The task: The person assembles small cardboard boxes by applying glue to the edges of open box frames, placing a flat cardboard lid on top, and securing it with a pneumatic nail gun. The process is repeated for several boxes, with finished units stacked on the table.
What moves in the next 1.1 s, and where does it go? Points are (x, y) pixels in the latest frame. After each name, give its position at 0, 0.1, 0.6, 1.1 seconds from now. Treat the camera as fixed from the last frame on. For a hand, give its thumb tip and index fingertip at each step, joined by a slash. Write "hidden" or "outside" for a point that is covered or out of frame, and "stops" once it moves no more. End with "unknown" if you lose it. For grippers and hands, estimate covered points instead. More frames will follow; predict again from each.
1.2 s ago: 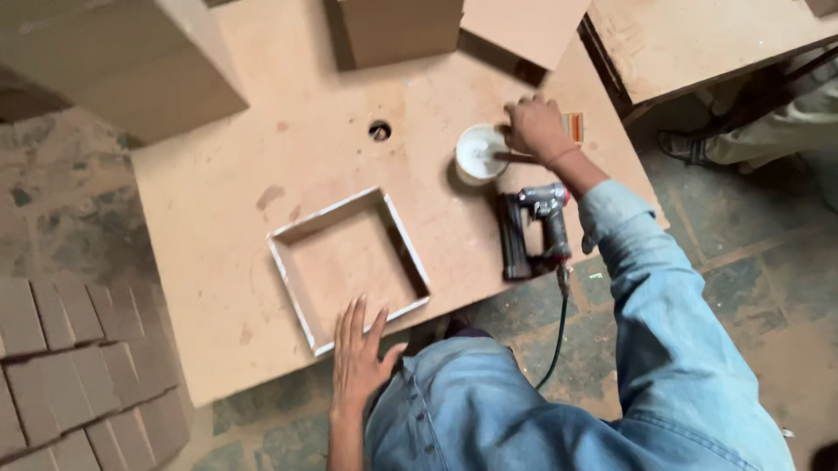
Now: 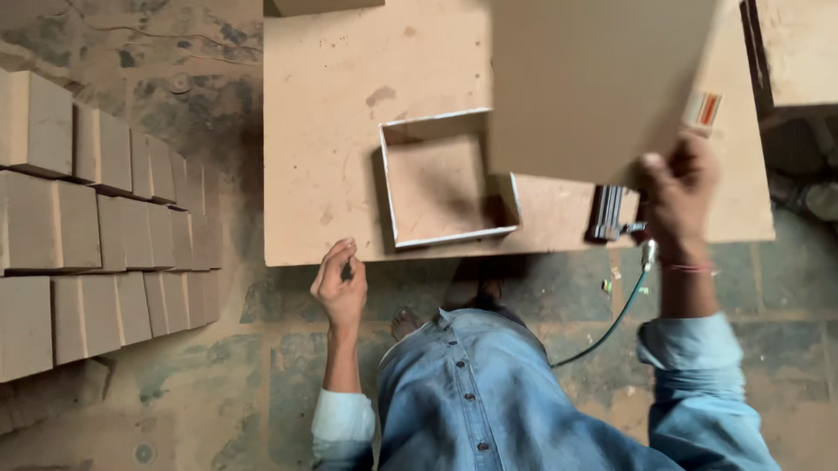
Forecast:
flat square cardboard lid: (596, 79) (536, 125) (451, 166) (445, 173)
left hand: (349, 255)/(348, 245) (349, 256)/(348, 233) (421, 241)/(389, 197) (421, 243)/(390, 202)
right hand: (649, 154)/(659, 148) (597, 189)/(603, 172) (512, 207)/(520, 174) (505, 206)/(516, 177)

